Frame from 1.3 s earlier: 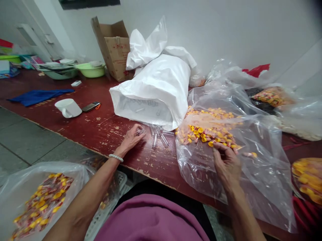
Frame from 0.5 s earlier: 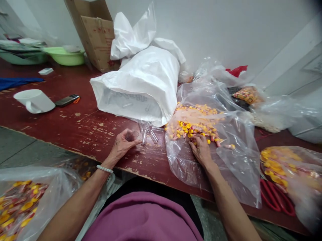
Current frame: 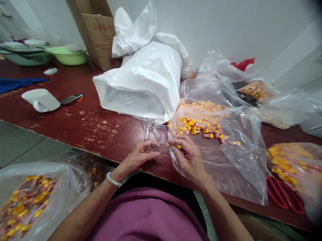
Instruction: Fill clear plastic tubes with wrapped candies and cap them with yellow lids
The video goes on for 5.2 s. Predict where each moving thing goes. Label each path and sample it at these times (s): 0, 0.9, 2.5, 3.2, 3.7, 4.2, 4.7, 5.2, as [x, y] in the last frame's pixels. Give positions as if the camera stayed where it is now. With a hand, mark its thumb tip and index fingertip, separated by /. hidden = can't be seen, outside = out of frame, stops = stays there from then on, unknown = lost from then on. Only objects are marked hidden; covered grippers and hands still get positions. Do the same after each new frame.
bunch of clear plastic tubes: [150, 148] [156, 152] [167, 167] [155, 157] [37, 181] [31, 185] hidden hidden
bunch of clear plastic tubes: [151, 133] [151, 133] [151, 133] [151, 133] [151, 133] [151, 133] [150, 132] [146, 141]
wrapped candy with yellow lid: [178, 146] [162, 148] [170, 168] [156, 155] hidden hidden hidden hidden
left hand: [160, 153]/[160, 148] [167, 157]/[166, 152] [173, 170]/[175, 168] [167, 170]/[168, 165] [58, 172]/[54, 171] [46, 172]/[31, 171] [150, 136]/[146, 129] [149, 148]/[153, 135]
right hand: [175, 146]/[170, 143] [174, 160]/[161, 149] [166, 137]/[164, 127] [153, 171]/[154, 149] unknown

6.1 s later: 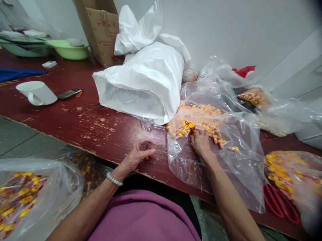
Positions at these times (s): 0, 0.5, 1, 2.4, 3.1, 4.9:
bunch of clear plastic tubes: [145, 145] [149, 149] [152, 149] [159, 156] [165, 162] hidden
wrapped candy with yellow lid: hidden [198, 136] [198, 140] [162, 154] [168, 160] hidden
left hand: [157, 151]/[155, 145] [159, 154]/[159, 150] [159, 153]/[160, 150] [165, 161]/[163, 162] [164, 168]/[167, 169] unknown
right hand: [193, 135]/[192, 132] [196, 137]/[196, 137] [197, 138]/[196, 137] [166, 147]/[163, 131] [167, 131]/[170, 118] [158, 128]/[154, 120]

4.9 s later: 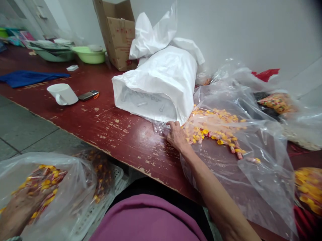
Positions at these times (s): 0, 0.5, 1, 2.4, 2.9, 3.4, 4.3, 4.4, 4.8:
bunch of clear plastic tubes: [162, 128] [162, 130] [157, 150] [167, 155] [171, 156] [166, 153] [173, 161] [173, 162] [171, 164]
wrapped candy with yellow lid: hidden hidden hidden [205, 142] [178, 157] [170, 152] [176, 157] [177, 158] [171, 160]
right hand: [171, 133]/[167, 124] [156, 133]/[156, 128] [161, 155]/[155, 142] [202, 143]/[202, 140] [175, 168]/[177, 158] [202, 142]/[203, 137] [189, 163]/[183, 150] [188, 169]/[178, 156] [183, 176]/[172, 161]

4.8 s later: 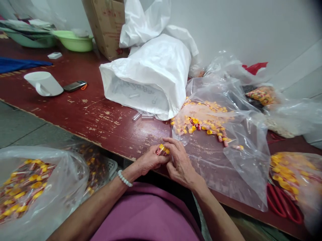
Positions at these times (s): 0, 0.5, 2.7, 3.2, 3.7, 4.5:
bunch of clear plastic tubes: [160, 151] [158, 151] [78, 139] outside hidden hidden
wrapped candy with yellow lid: [161, 148] [158, 148] [73, 137] hidden hidden hidden
left hand: [173, 158]/[168, 157] [171, 157]/[165, 155] [95, 137]/[96, 130] [10, 182]/[2, 186] [66, 134]/[63, 128] [133, 120]/[136, 118]
right hand: [172, 162]/[161, 148] [162, 164]/[156, 143] unknown

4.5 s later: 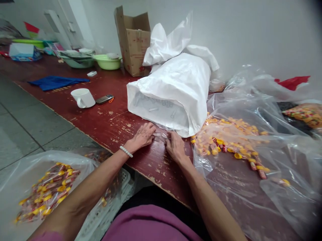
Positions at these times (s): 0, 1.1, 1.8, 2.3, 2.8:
bunch of clear plastic tubes: [160, 135] [168, 148] [178, 162] [181, 165] [174, 154]
wrapped candy with yellow lid: hidden hidden [195, 163] [187, 165] [176, 150]
left hand: [153, 135]/[156, 134] [178, 154]/[177, 146] [186, 168]/[189, 164] [190, 173]/[190, 171] [187, 158]/[183, 153]
right hand: [168, 138]/[167, 133] [214, 150]/[214, 146] [197, 168]/[195, 157] [187, 179]/[189, 167] [215, 158]/[212, 152]

